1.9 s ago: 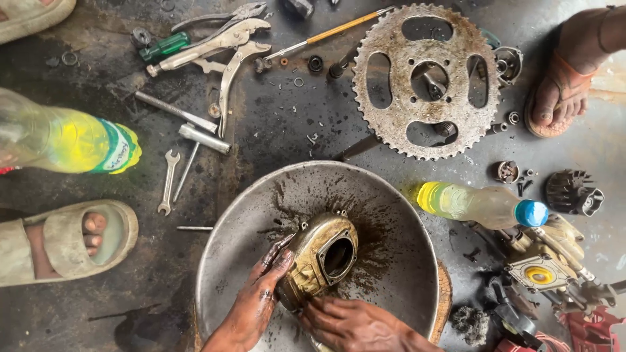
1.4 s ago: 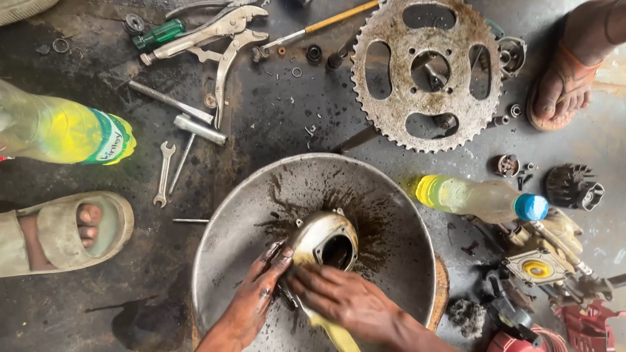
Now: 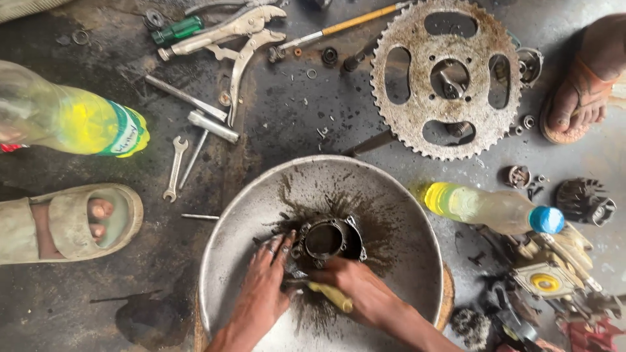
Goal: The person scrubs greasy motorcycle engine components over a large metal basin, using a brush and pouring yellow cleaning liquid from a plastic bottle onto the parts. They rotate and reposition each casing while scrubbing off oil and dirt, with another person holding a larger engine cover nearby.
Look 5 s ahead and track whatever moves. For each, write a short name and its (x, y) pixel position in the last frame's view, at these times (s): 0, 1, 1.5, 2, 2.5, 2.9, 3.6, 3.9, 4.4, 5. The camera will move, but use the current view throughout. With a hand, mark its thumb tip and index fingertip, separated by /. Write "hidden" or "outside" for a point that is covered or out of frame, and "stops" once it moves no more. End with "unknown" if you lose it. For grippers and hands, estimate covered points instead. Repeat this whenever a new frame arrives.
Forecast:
paintbrush with yellow handle: (321, 289) (325, 305) (327, 285) (346, 262) (317, 274) (318, 282) (320, 281) (321, 299) (333, 298) (353, 303)
left hand: (287, 293)/(284, 232) (291, 289)/(291, 230) (297, 281)/(292, 228) (297, 283)/(293, 227) (290, 291)/(291, 229) (289, 288)/(293, 230) (276, 285)/(298, 238) (275, 293)/(290, 235) (282, 300)/(287, 241) (270, 254)/(279, 218)
right hand: (326, 277)/(307, 268) (322, 290)/(298, 273) (329, 261)/(319, 244) (353, 269)/(343, 238) (313, 279)/(306, 268) (320, 284)/(314, 266) (322, 296)/(310, 276) (316, 290)/(292, 279) (315, 298)/(305, 290) (374, 313)/(366, 300)

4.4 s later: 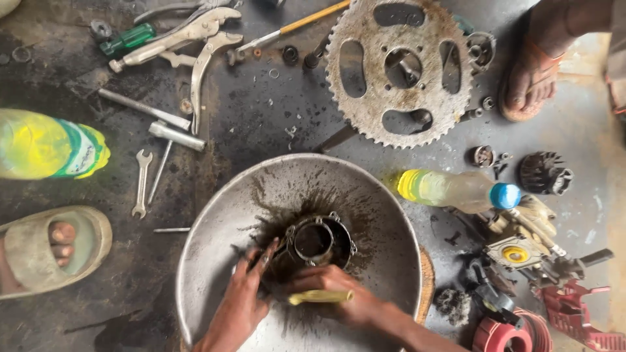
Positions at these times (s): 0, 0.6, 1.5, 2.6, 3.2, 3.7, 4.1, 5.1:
metal engine casing with round opening: (309, 248) (295, 251) (309, 228) (310, 241) (309, 216) (298, 216) (290, 216) (291, 220)
paintbrush with yellow handle: (313, 296) (335, 303) stops
small blue-capped plastic bottle of yellow liquid: (456, 191) (456, 191) (400, 237) (373, 260) (363, 268) (366, 270) (375, 271) (373, 280)
left hand: (269, 304)/(269, 245) (253, 259)/(258, 222) (286, 241)/(285, 208) (284, 249)/(290, 214) (273, 236)/(250, 212) (259, 234)/(259, 216) (255, 242)/(252, 217) (259, 248)/(256, 221)
right hand: (301, 298)/(291, 291) (362, 305)/(353, 293) (421, 231)/(415, 208) (394, 256)/(377, 233) (374, 271)/(360, 236) (379, 276)/(367, 233) (388, 276)/(368, 246) (372, 296)/(364, 256)

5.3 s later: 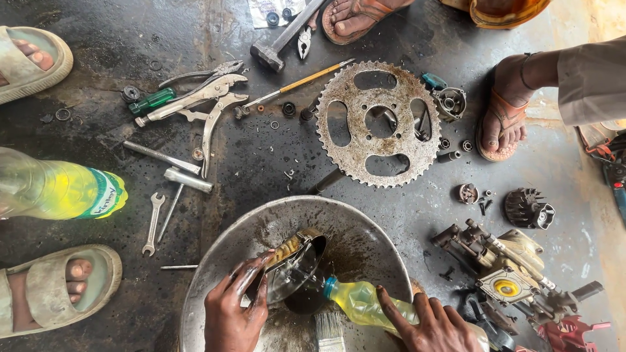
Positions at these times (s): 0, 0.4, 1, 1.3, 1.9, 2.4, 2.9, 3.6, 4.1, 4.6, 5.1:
metal engine casing with round opening: (291, 269) (290, 283) (289, 288) (290, 289) (295, 294) (299, 286) (299, 268) (312, 270) (319, 276) (342, 275) (344, 276)
small blue-capped plastic bottle of yellow liquid: (383, 310) (399, 301) (370, 312) (378, 305) (392, 297) (404, 322) (398, 317) (400, 300) (390, 318) (407, 326) (411, 324)
left hand: (261, 289)/(259, 259) (270, 288)/(265, 259) (265, 274)/(269, 239) (267, 274)/(266, 240) (297, 277)/(299, 265) (280, 299)/(284, 256) (279, 294)/(272, 271) (280, 284)/(285, 262) (284, 286)/(293, 271) (301, 292)/(322, 268) (327, 298)/(332, 277)
right hand: (389, 330)/(374, 288) (403, 326)/(392, 280) (382, 329)/(367, 289) (395, 329)/(371, 277) (413, 331)/(385, 276) (421, 337)/(393, 294) (418, 344)/(400, 296) (421, 334)/(404, 280) (419, 346)/(397, 302) (435, 342)/(415, 298) (447, 335)/(423, 302)

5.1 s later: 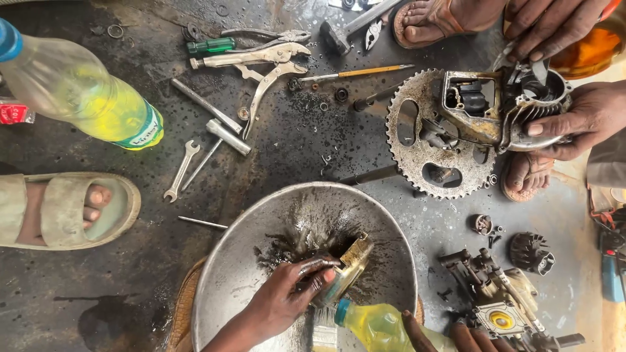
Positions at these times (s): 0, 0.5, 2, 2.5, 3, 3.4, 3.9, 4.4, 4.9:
metal engine casing with round opening: (343, 271) (346, 270) (329, 289) (326, 280) (323, 281) (320, 282) (321, 281) (317, 281) (316, 279)
small blue-capped plastic bottle of yellow liquid: (393, 331) (399, 335) (406, 329) (400, 328) (399, 324) (401, 319) (394, 322) (396, 326) (396, 330)
left hand: (322, 288)/(331, 269) (325, 285)/(343, 273) (327, 290)/(329, 293) (301, 286)/(305, 259) (308, 288)/(311, 268) (289, 288)/(304, 267) (297, 286)/(306, 265) (292, 286)/(289, 263) (298, 284)/(293, 256)

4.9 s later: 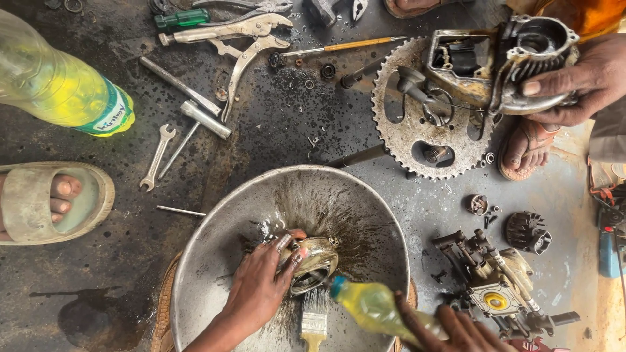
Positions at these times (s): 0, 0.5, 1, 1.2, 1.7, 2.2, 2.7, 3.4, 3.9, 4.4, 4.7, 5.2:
metal engine casing with round opening: (310, 264) (315, 266) (316, 263) (314, 261) (319, 265) (317, 257) (316, 253) (312, 252) (309, 252) (299, 260) (310, 264) (305, 280)
small blue-capped plastic bottle of yellow liquid: (391, 312) (403, 307) (415, 304) (406, 302) (413, 298) (406, 306) (386, 326) (393, 319) (393, 321) (386, 336) (390, 321) (420, 311)
left hand: (291, 270)/(286, 242) (316, 275)/(307, 246) (319, 282)/(298, 266) (318, 279)/(296, 249) (318, 289)/(299, 263) (319, 282)/(302, 253) (319, 267)/(298, 241) (322, 255)/(310, 249) (321, 254)/(316, 248) (294, 234)/(272, 227) (301, 231)/(289, 229) (291, 240)/(294, 236)
right hand: (416, 338)/(402, 295) (425, 334)/(413, 294) (432, 332)/(419, 287) (432, 335)/(421, 293) (433, 332)/(421, 284) (431, 340)/(422, 295) (417, 349)/(398, 304) (419, 346)/(406, 304) (415, 344)/(403, 300) outside/(398, 319) (424, 348)/(405, 310) outside/(440, 304)

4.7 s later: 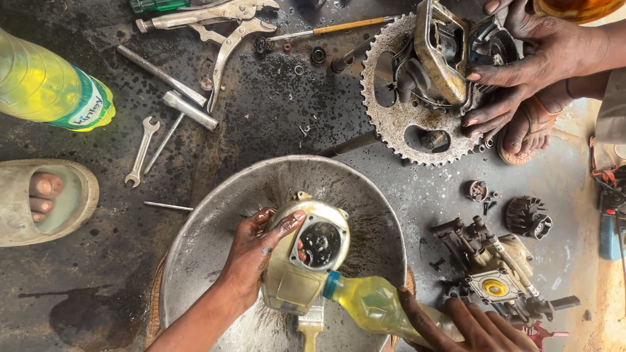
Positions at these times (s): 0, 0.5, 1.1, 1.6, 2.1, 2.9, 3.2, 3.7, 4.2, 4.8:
metal engine casing with round opening: (306, 255) (301, 272) (294, 279) (259, 260) (260, 263) (274, 254) (276, 258) (277, 263) (280, 255) (286, 255)
small blue-capped plastic bottle of yellow liquid: (389, 309) (420, 298) (381, 335) (366, 335) (391, 288) (388, 294) (385, 307) (384, 305) (386, 307) (398, 284)
left hand: (295, 222)/(284, 221) (286, 232)/(290, 227) (271, 226)/(297, 231) (252, 238)/(282, 222) (260, 240)/(289, 240) (264, 252)/(292, 267) (262, 254)/(279, 266) (257, 251)/(282, 255) (251, 255)/(285, 280) (282, 264)/(293, 288)
right hand: (423, 335)/(404, 298) (455, 339)/(439, 291) (425, 347)/(403, 308) outside/(379, 308) (417, 316)/(404, 274) (404, 335)/(395, 275) (410, 341)/(397, 293) (404, 342)/(393, 289) (403, 336)/(397, 279) (417, 330)/(412, 274)

